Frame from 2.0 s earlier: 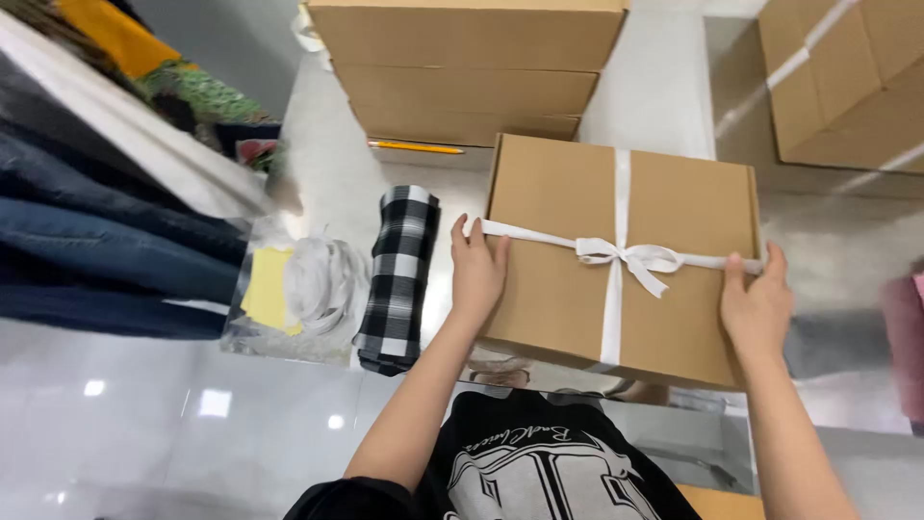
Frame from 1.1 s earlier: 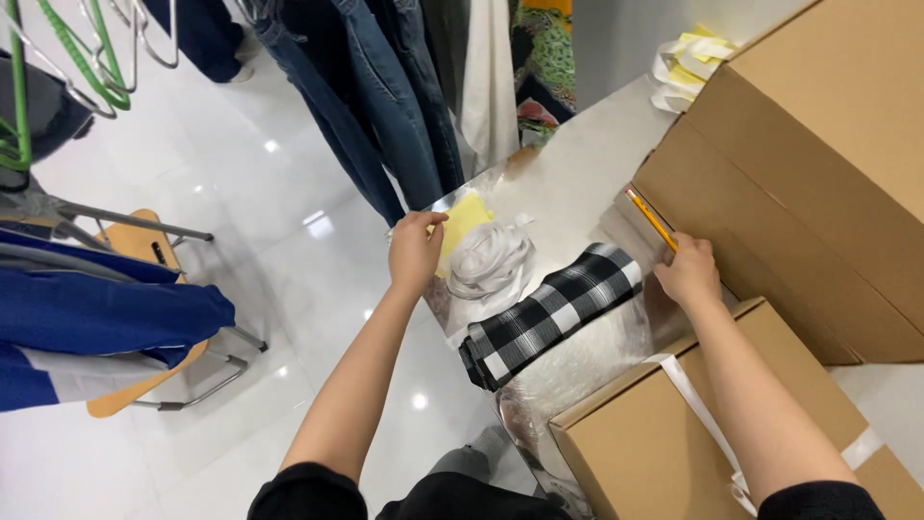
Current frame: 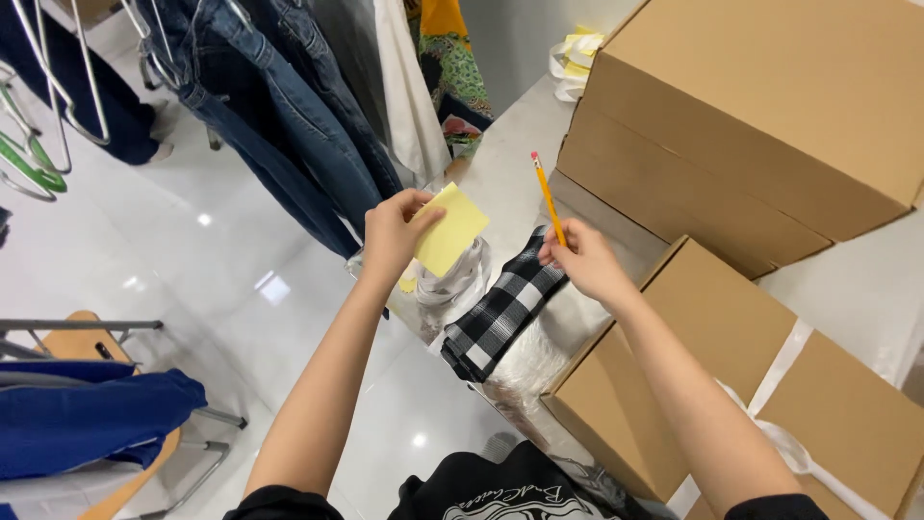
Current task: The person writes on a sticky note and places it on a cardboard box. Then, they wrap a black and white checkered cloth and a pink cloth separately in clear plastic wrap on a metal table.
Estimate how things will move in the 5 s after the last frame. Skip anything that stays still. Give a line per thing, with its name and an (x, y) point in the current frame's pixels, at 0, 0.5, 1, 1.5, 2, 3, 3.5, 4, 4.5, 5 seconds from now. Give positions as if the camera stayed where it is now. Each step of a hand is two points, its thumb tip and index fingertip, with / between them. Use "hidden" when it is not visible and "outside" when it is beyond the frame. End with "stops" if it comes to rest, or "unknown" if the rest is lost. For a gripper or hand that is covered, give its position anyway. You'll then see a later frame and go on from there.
yellow pencil with pink eraser: (550, 204) (709, 292) outside (829, 452) (849, 471) (862, 497) (853, 511) (814, 503) (812, 506) outside
yellow sticky note: (449, 230) (615, 326) (758, 452) (732, 469) (731, 457) outside outside outside outside outside
left hand: (444, 215)/(436, 204) (622, 307)/(633, 286) (750, 425)/(772, 411) (715, 438)/(726, 424) (715, 432)/(726, 429) (789, 465)/(784, 455) (805, 486)/(789, 476) (748, 473)/(745, 458) (762, 501)/(760, 482) (737, 476)/(741, 469)
right hand: (554, 248)/(545, 238) (641, 314)/(646, 307) (805, 446)/(852, 427) (775, 466)/(775, 458) (773, 474)/(804, 464) (792, 513)/(793, 497) outside outside outside outside

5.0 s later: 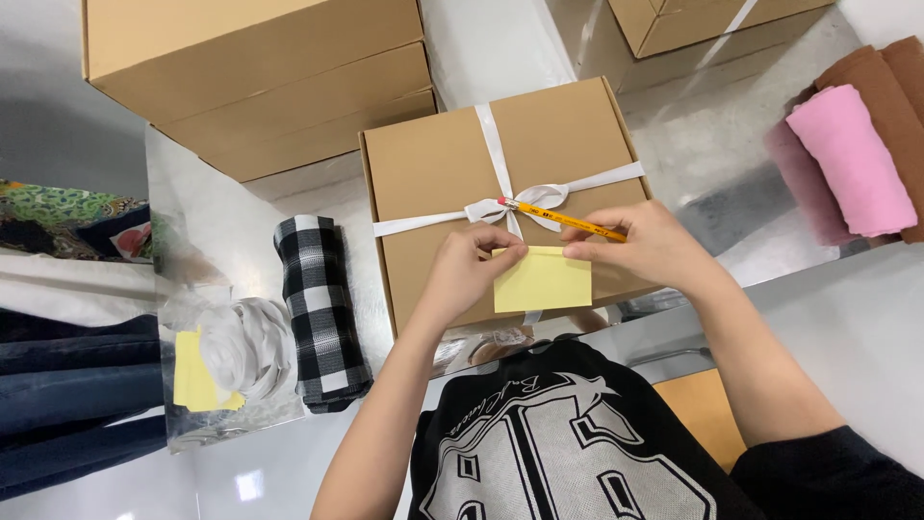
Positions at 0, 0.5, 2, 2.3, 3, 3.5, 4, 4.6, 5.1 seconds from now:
yellow pencil with pink eraser: (566, 220) (535, 242) (597, 212) (626, 208) (617, 184) (645, 238) (623, 220) stops
yellow sticky note: (543, 279) (551, 291) (558, 275) (595, 263) (586, 255) stops
left hand: (523, 254)/(523, 246) (543, 251)/(542, 257) (533, 246)/(523, 247) (544, 251)/(539, 229) (553, 275)/(551, 248) (541, 269)/(550, 252) (534, 268)/(543, 256) stops
right hand: (568, 255)/(571, 247) (558, 264)/(555, 257) (596, 252)/(595, 245) (625, 247)/(628, 237) (622, 204)/(635, 205) (577, 211)/(575, 213) (567, 225)/(575, 245) (570, 228)/(578, 250) (571, 229)/(580, 251)

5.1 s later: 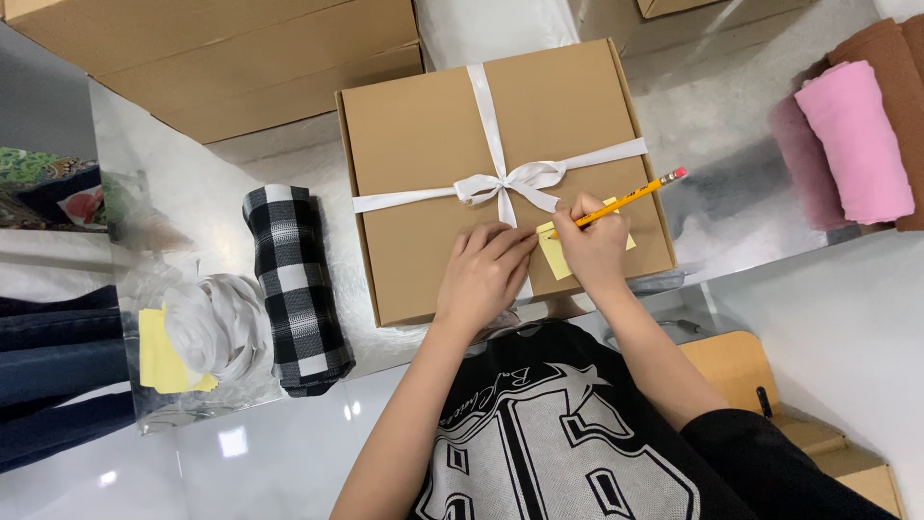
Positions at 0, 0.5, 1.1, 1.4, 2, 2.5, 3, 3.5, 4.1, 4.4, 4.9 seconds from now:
yellow pencil with pink eraser: (616, 205) (619, 202) (622, 200) (669, 183) (635, 202) (637, 203) (634, 202) (676, 206) (688, 196) (640, 262) (587, 263)
yellow sticky note: (580, 240) (580, 240) (580, 240) (580, 240) (580, 240) (580, 240) (580, 240) (582, 243) (583, 247) (577, 235) (562, 224)
left hand: (524, 255)/(535, 243) (525, 256)/(535, 244) (525, 255)/(538, 243) (527, 256)/(538, 245) (527, 260)/(539, 252) (527, 260)/(538, 252) (527, 260)/(539, 250) (539, 233)/(551, 220) (567, 225)/(570, 221) (551, 221)/(555, 212) (547, 212)/(551, 203)
right hand: (564, 209)/(573, 233) (567, 209)/(575, 229) (569, 208)/(576, 226) (592, 173)/(596, 186) (569, 206)/(579, 226) (572, 206)/(580, 223) (571, 205)/(581, 222) (601, 194)/(604, 217) (613, 196)/(613, 217) (630, 194)/(610, 187) (556, 215)/(568, 180)

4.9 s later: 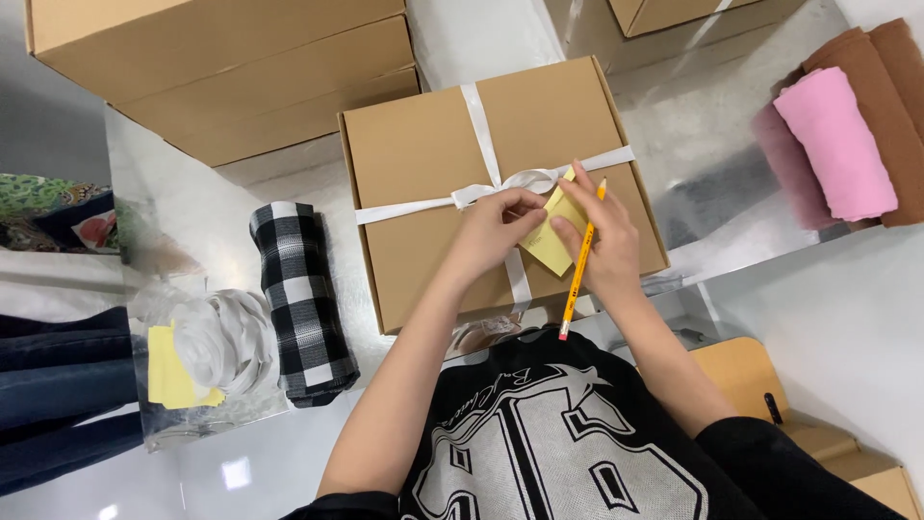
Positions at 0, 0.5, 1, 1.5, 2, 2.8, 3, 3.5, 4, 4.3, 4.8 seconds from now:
yellow pencil with pink eraser: (582, 261) (592, 256) (627, 256) (615, 258) (619, 265) (610, 276) (619, 275) (608, 284) (593, 267) (583, 260) (633, 226)
yellow sticky note: (556, 225) (558, 222) (561, 222) (567, 233) (562, 241) (553, 248) (553, 252) (544, 265) (550, 250) (573, 240) (579, 235)
left hand: (542, 216)/(546, 208) (543, 204)/(546, 194) (546, 208)/(541, 194) (545, 223)/(546, 207) (550, 223)/(549, 213) (547, 228)/(548, 210) (548, 230)/(550, 211) (549, 234)/(544, 220) (555, 222)/(551, 212) (562, 226)/(555, 206) (557, 259)/(557, 238)
right hand: (550, 216)/(560, 184) (545, 236)/(562, 185) (559, 220)/(563, 216) (569, 227)/(576, 203) (560, 230)/(562, 228) (548, 245)/(561, 247) (556, 237)/(559, 246) (549, 237)/(548, 243) (560, 244)/(572, 247) (584, 234)/(594, 239) (621, 209)/(652, 225)

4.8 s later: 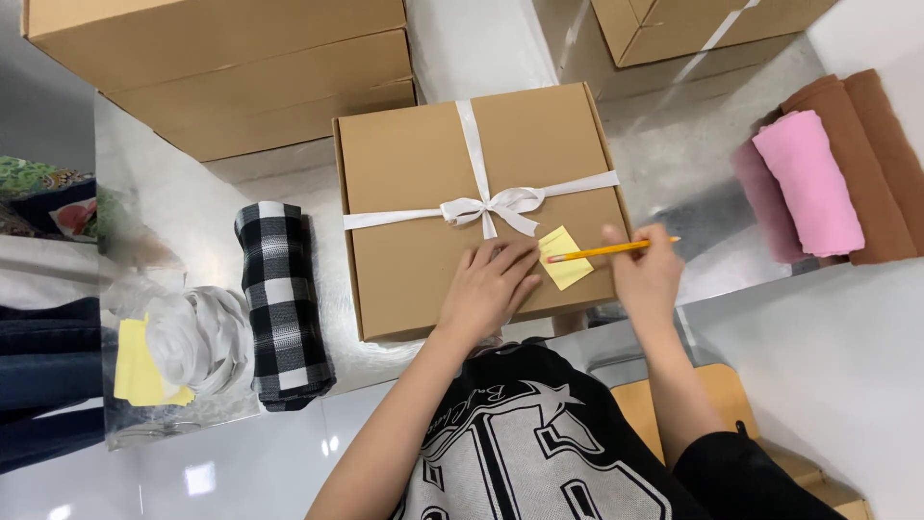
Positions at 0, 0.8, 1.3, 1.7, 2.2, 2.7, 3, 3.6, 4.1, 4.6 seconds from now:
yellow pencil with pink eraser: (612, 248) (634, 217) (639, 214) (628, 215) (626, 214) (627, 211) (628, 210) (631, 212) (634, 210) (651, 217)
right hand: (602, 232)/(631, 249) (570, 218)/(578, 239) (571, 208)/(575, 227) (567, 215)/(572, 235) (571, 217)/(574, 237) (572, 220)/(575, 238) (573, 221)/(575, 237) (578, 220)/(580, 236) (581, 221)/(582, 236) (580, 203)/(585, 225)

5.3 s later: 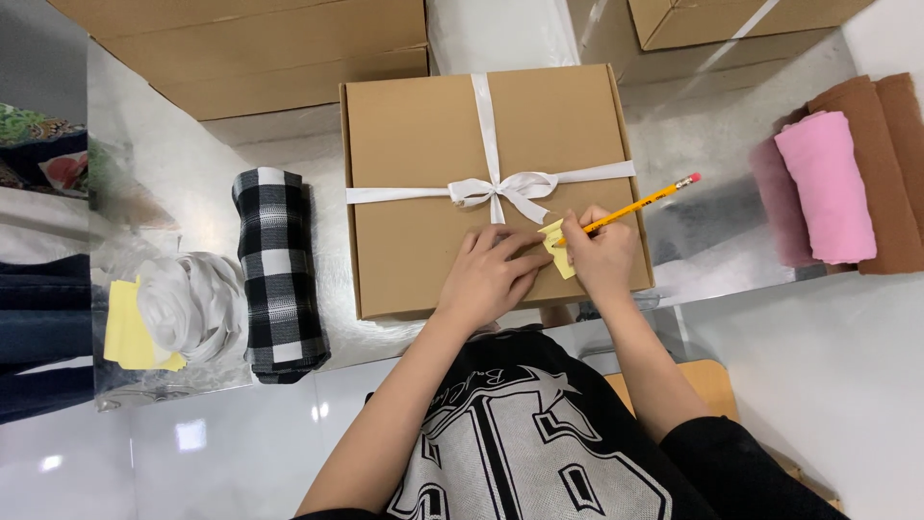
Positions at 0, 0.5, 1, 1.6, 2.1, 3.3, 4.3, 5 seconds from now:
yellow pencil with pink eraser: (627, 211) (636, 210) (669, 202) (643, 208) (646, 205) (652, 204) (630, 237) (557, 115)
yellow sticky note: (566, 247) (566, 247) (566, 247) (566, 247) (566, 247) (566, 247) (571, 240) (521, 130)
left hand: (534, 268)/(544, 261) (534, 266)/(545, 260) (533, 269)/(545, 262) (534, 267)/(544, 262) (535, 268)/(544, 262) (532, 267)/(543, 261) (527, 262)/(536, 256) (491, 200)/(499, 184)
right hand: (569, 216)/(573, 240) (578, 215)/(581, 238) (602, 205)/(604, 225) (581, 212)/(586, 238) (588, 213)/(590, 236) (593, 213)/(600, 236) (585, 216)/(587, 207) (530, 110)/(531, 104)

